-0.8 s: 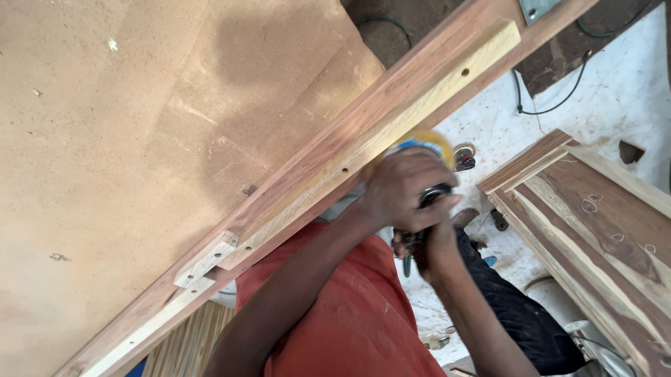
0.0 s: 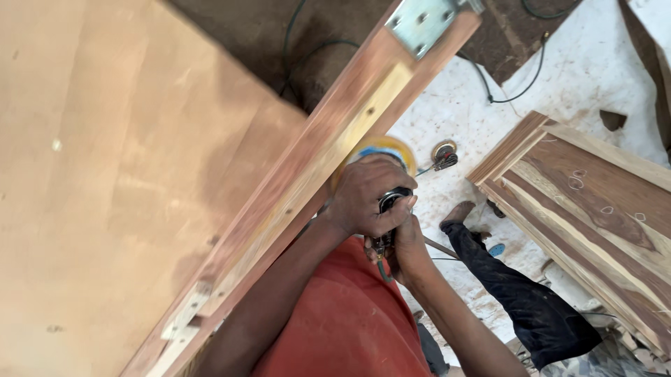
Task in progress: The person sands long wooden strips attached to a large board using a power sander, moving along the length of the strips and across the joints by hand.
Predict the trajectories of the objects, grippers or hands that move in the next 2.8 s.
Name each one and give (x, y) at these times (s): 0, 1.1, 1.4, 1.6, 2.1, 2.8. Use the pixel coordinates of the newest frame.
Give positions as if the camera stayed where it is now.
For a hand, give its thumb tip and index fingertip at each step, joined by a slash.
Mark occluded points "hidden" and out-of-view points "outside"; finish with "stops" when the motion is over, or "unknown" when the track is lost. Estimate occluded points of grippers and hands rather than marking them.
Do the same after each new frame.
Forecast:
power sander with yellow disc: (384, 194) (428, 144) (433, 145) (437, 149) stops
left hand: (411, 202)/(410, 189) (475, 137)/(469, 129) (476, 140)/(473, 132) (475, 147)/(473, 138) (474, 151)/(476, 143) (469, 156)/(471, 145)
right hand: (404, 197)/(374, 221) (460, 143)/(419, 170) (464, 145)/(426, 172) (465, 151)/(424, 182) (469, 156)/(429, 180) (464, 163)/(433, 183)

